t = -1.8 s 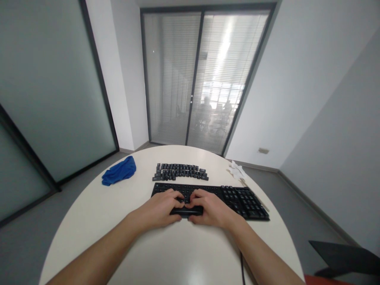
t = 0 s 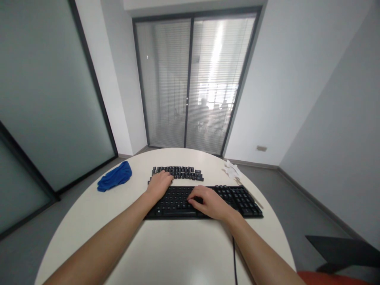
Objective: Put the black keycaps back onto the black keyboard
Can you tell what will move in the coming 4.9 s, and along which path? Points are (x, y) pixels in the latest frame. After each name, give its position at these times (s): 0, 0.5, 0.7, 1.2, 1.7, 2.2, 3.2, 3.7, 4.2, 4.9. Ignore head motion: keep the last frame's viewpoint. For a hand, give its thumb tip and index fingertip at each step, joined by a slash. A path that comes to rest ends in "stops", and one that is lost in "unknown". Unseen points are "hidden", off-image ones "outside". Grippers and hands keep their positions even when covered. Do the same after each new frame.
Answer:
left hand: (170, 181)/(173, 184) (173, 202)/(177, 199) (171, 203)/(176, 201) (172, 205)/(177, 206) (171, 204)/(176, 206) (173, 204)/(178, 207) (171, 204)/(177, 207) (172, 206)/(176, 203) (169, 216)/(174, 204) (167, 218)/(172, 206)
right hand: (191, 201)/(189, 202) (187, 204)/(184, 204) (185, 208)/(180, 206) (184, 209)/(178, 206) (184, 210)/(178, 207) (184, 210)/(178, 206) (184, 210)/(178, 206) (182, 216)/(175, 204) (181, 222)/(173, 206) (179, 221)/(174, 208)

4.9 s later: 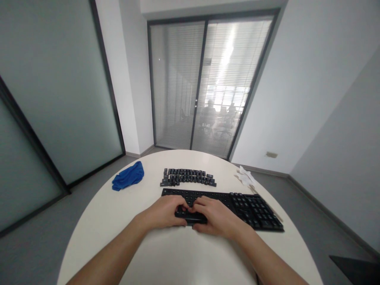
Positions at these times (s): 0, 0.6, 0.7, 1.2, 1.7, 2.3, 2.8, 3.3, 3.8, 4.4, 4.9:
small black keycap: (178, 184) (178, 184) (178, 184) (178, 184) (181, 183) (188, 191) (185, 206) (187, 209) (186, 210) (185, 210) hidden
left hand: (185, 224)/(189, 212) (173, 185)/(176, 183) (174, 186)/(176, 184) (175, 184)/(177, 182) (179, 185)/(184, 183) (186, 192)/(190, 189) (185, 211)/(188, 206) (185, 213)/(189, 208) (185, 213)/(189, 205) (182, 213)/(186, 210) (180, 209)/(183, 207)

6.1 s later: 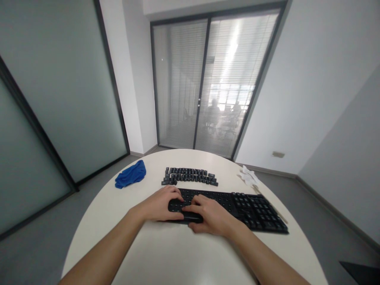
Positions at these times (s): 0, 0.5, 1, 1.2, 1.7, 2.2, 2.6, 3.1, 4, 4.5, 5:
small black keycap: (175, 183) (175, 183) (177, 181) (178, 181) (186, 193) (181, 202) (180, 204) (177, 203) (178, 207) stops
left hand: (181, 217)/(184, 203) (171, 183)/(174, 181) (175, 183)/(181, 180) (177, 183)/(182, 182) (183, 195)/(187, 191) (179, 205)/(187, 193) (179, 206)/(185, 192) (177, 206)/(181, 196) (178, 211)/(180, 211) (178, 209)/(180, 209) (177, 211)/(180, 207)
right hand: (192, 227)/(183, 211) (194, 218)/(189, 210) (196, 216)/(191, 210) (196, 216)/(191, 210) (195, 213)/(191, 206) (192, 220)/(185, 205) stops

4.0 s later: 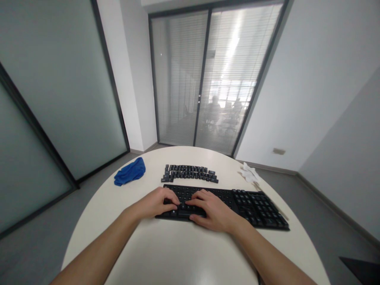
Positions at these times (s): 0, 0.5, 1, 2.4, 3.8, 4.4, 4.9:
wide black keycap: (164, 180) (164, 180) (164, 180) (164, 180) (165, 180) (165, 190) (164, 201)
left hand: (178, 208)/(180, 209) (177, 206)/(180, 207) (176, 208)/(180, 204) (177, 203)/(178, 206) (163, 184)/(169, 178) (166, 195)/(168, 190) (162, 206)/(168, 201)

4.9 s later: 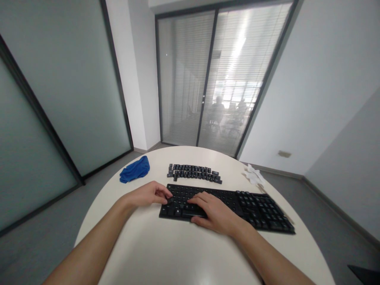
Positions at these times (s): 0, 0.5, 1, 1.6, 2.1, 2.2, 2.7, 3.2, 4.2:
small black keycap: (175, 179) (175, 179) (175, 179) (175, 179) (175, 179) (175, 179) (175, 179) (175, 180) (166, 181)
left hand: (167, 204)/(173, 199) (169, 207)/(172, 206) (171, 205)/(174, 207) (170, 203)/(165, 198) (167, 203)/(163, 197) (166, 203)/(163, 197) (171, 184)/(175, 180) (174, 184)/(179, 184) (167, 182)/(169, 180)
right hand: (193, 220)/(188, 203) (193, 220)/(188, 204) (192, 220)/(185, 202) (184, 222)/(172, 206) (179, 222)/(171, 205) (179, 222)/(171, 206) (180, 222)/(172, 207) (184, 229)/(175, 212) (189, 222)/(182, 210)

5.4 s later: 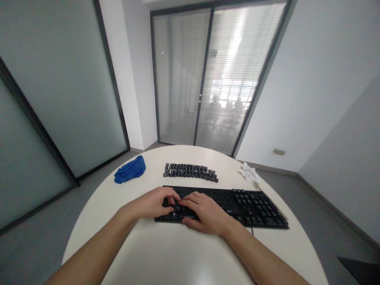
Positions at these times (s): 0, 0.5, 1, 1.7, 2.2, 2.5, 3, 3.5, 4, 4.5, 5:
left hand: (171, 209)/(180, 203) (171, 207)/(175, 204) (173, 206)/(174, 204) (172, 207)/(173, 208) (173, 207)/(175, 209) (172, 207)/(174, 209) (172, 208)/(175, 208) (173, 205)/(173, 205) (171, 208)/(172, 209) (175, 198)/(172, 203) (175, 200)/(179, 199)
right hand: (184, 222)/(178, 205) (183, 221)/(178, 205) (182, 221)/(179, 204) (183, 220)/(178, 204) (183, 220)/(176, 206) (183, 220)/(176, 207) (183, 219)/(175, 207) (182, 223)/(171, 206) (182, 224)/(173, 208) (186, 220)/(178, 207) (219, 185)/(214, 180)

